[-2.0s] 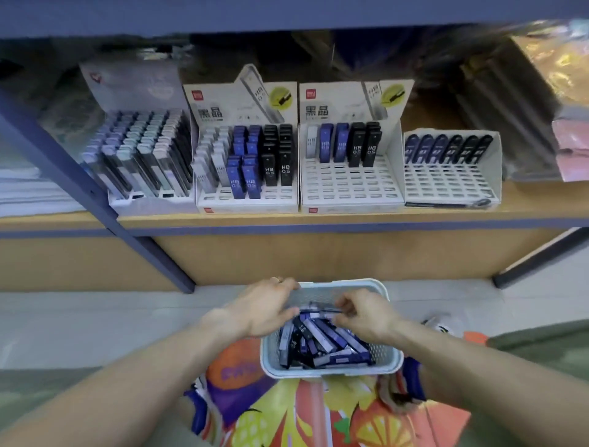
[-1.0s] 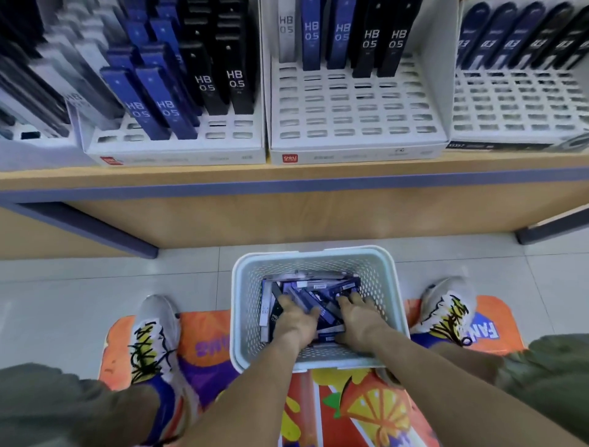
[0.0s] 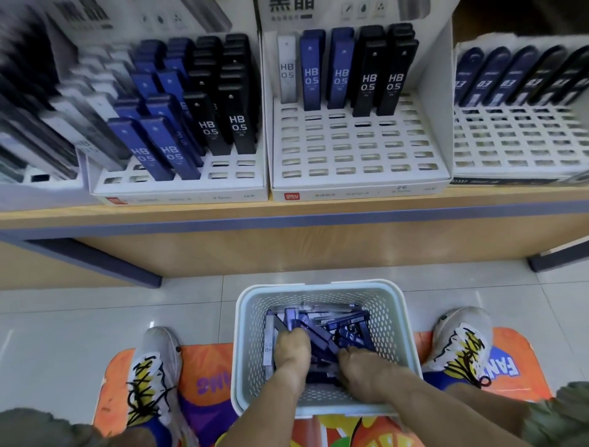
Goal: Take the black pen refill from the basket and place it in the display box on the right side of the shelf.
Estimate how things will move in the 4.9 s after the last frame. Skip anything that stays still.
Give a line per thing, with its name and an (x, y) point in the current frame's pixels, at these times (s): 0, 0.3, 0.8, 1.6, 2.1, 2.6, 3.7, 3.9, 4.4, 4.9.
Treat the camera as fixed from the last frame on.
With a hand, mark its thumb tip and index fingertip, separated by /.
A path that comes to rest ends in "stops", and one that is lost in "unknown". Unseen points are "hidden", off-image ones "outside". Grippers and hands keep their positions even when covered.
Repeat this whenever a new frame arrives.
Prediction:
blue round-tipped refill case: hidden hidden hidden hidden outside (330, 16) (502, 72) (492, 76) (483, 76) (482, 62)
blue HB refill case: hidden hidden hidden hidden hidden hidden (405, 142) (407, 139) (414, 127) (411, 129)
white HB refill case: hidden hidden hidden (9, 222) (60, 218) (227, 208) (398, 180) (402, 183) (411, 172) (404, 182)
left hand: (303, 340)/(307, 340) (302, 324)/(298, 349) (323, 296)/(310, 330) unknown
right hand: (342, 369)/(341, 355) (340, 348)/(343, 354) (313, 333)/(301, 330) unknown

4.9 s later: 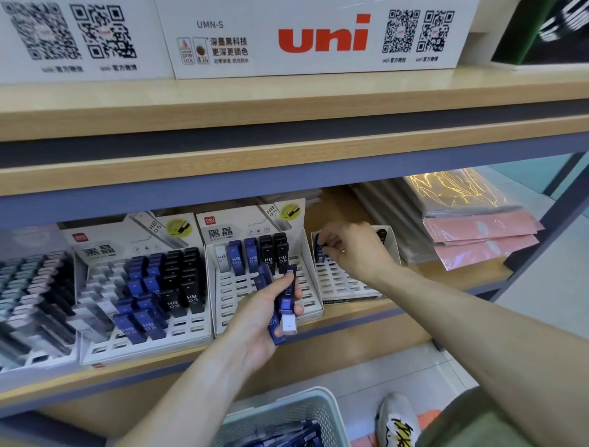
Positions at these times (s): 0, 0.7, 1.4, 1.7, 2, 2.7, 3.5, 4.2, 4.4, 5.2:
blue HB refill case: (287, 291) (291, 291) (303, 299) (305, 271) (305, 278) (283, 283) (231, 267) (234, 262) stops
white HB refill case: (289, 321) (290, 325) (291, 337) (282, 323) (279, 319) (219, 311) (204, 331) (209, 327) (208, 323) (213, 288)
blue HB refill case: hidden hidden hidden hidden hidden (198, 305) (180, 333) (181, 334) (180, 329) (167, 339)
left hand: (299, 276)/(303, 283) (303, 276)/(307, 288) (312, 277)/(313, 294) (307, 279)/(305, 282) (301, 269)/(299, 281) (224, 285)/(229, 284) (206, 297)/(222, 309) (212, 296)/(224, 312) (216, 294)/(224, 312) (191, 289)/(214, 305)
right hand: (328, 248)/(322, 243) (326, 289)/(322, 278) (313, 279)/(308, 270) (323, 270)/(326, 262) (312, 277)/(301, 285) (282, 279)/(285, 254) (235, 264)/(233, 252) (226, 286)/(215, 290) (223, 284)/(216, 281) (225, 277)/(227, 253)

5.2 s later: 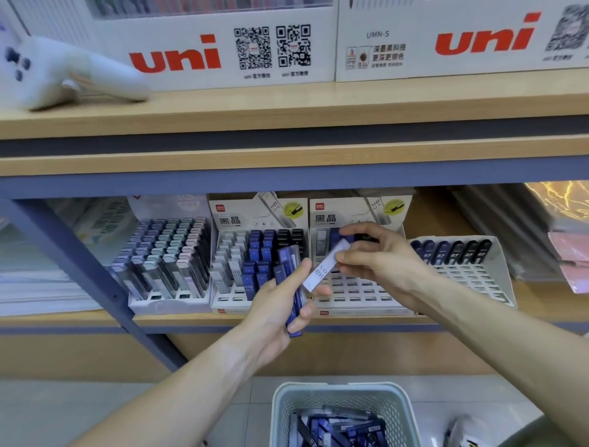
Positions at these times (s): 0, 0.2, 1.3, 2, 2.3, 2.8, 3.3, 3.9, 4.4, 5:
white HB refill case: (326, 265) (293, 264) (230, 279) hidden hidden hidden (235, 279) stops
blue HB refill case: (286, 300) (247, 291) (180, 313) (202, 322) (223, 306) (235, 299) (243, 300) (331, 262) (336, 253) (336, 252)
blue HB refill case: hidden hidden (171, 272) (195, 287) (205, 306) (208, 303) (197, 304) (270, 287) (317, 274) (327, 272)
white HB refill case: hidden hidden hidden hidden hidden hidden (212, 299) (281, 280) (306, 268) (315, 273)
left hand: (311, 262)/(323, 281) (284, 262)/(290, 271) (187, 285)/(206, 286) (218, 292)/(221, 296) (223, 303)/(237, 298) (226, 298)/(240, 295) (214, 293)/(234, 301) (269, 282)/(293, 292) (320, 272)/(326, 273) (329, 279)/(337, 276)
right hand: (338, 257)/(339, 236) (312, 276)/(308, 254) (227, 273)/(226, 261) (212, 282)/(211, 274) (234, 272)/(235, 266) (249, 280)/(246, 258) (253, 306)/(251, 299) (329, 262)/(334, 228) (349, 251)/(348, 240) (333, 247)/(330, 241)

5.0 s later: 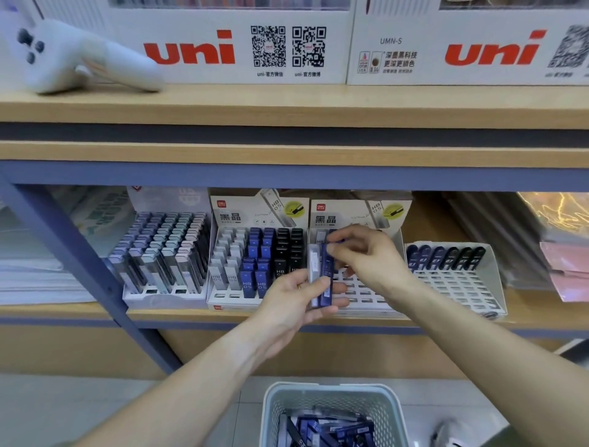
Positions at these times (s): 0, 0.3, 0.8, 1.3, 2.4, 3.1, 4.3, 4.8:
blue HB refill case: (326, 272) (334, 271) (338, 274) (361, 249) (348, 250) stops
white HB refill case: (314, 272) (319, 271) (319, 273) (315, 276) (315, 267) (246, 266) (211, 278) (217, 274)
left hand: (327, 278)/(335, 276) (327, 279)/(338, 277) (329, 282)/(339, 277) (320, 284)/(330, 277) (315, 278)/(303, 263) (232, 264)/(221, 249) (198, 279)/(203, 265) (207, 271)/(207, 261)
right hand: (332, 248)/(329, 241) (339, 256)/(339, 242) (350, 255)/(350, 243) (371, 236)/(365, 229) (334, 276)/(331, 264) (259, 274)/(260, 261) (208, 282)/(205, 267) (219, 282)/(215, 271)

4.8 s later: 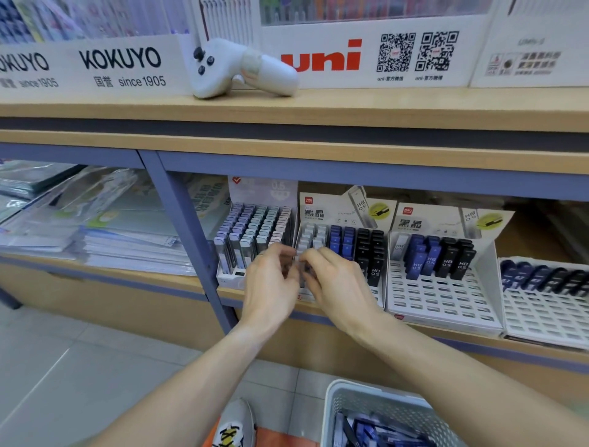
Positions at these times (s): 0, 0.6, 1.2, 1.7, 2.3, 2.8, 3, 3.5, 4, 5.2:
black HB refill case: hidden hidden hidden hidden hidden (387, 432) (386, 431) outside (462, 387) (370, 266)
blue round-tipped refill case: hidden hidden hidden hidden hidden hidden hidden (406, 443) (417, 386) (347, 322)
bunch of black and blue refill cases: hidden hidden hidden hidden (358, 440) (363, 439) (364, 439) (391, 438) (396, 371) (326, 310)
left hand: (297, 261)/(297, 251) (400, 369)/(396, 353) outside outside outside (402, 427)/(403, 437) (397, 425)/(402, 431) (405, 425)/(406, 432) (422, 357)/(416, 362) (348, 291)/(346, 294)
right hand: (307, 272)/(304, 261) (406, 389)/(408, 374) outside outside outside (382, 446)/(384, 433) outside/(381, 437) (419, 428)/(417, 432) (448, 352)/(430, 362) (381, 260)/(386, 249)

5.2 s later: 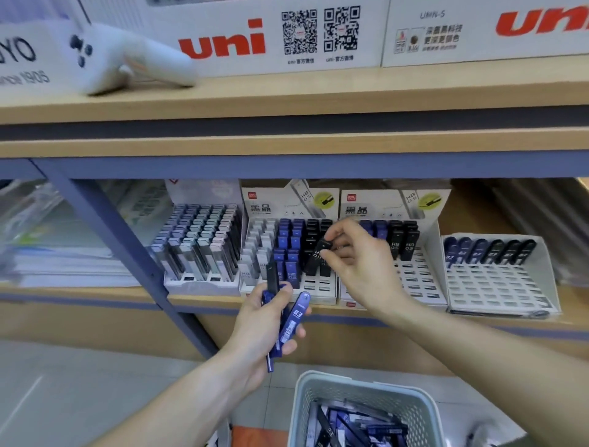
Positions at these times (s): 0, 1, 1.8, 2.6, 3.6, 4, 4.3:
black HB refill case: (317, 257) (308, 267) stops
blue round-tipped refill case: (294, 318) (298, 319) (340, 255) (385, 251) (384, 244) (348, 292) (326, 304)
bunch of black and blue refill cases: (272, 309) (276, 311) (284, 302) (333, 296) (329, 300) (304, 319) (291, 324)
left hand: (293, 287)/(293, 289) (295, 288)/(296, 289) (300, 273)/(300, 277) (348, 276)/(360, 271) (350, 283)/(351, 277) (323, 306)/(324, 301) (311, 306)/(313, 300)
right hand: (324, 252)/(327, 240) (308, 258)/(306, 254) (356, 245)/(358, 237) (393, 250)/(388, 240) (391, 234)/(390, 226) (358, 276)/(362, 268) (336, 289)/(340, 283)

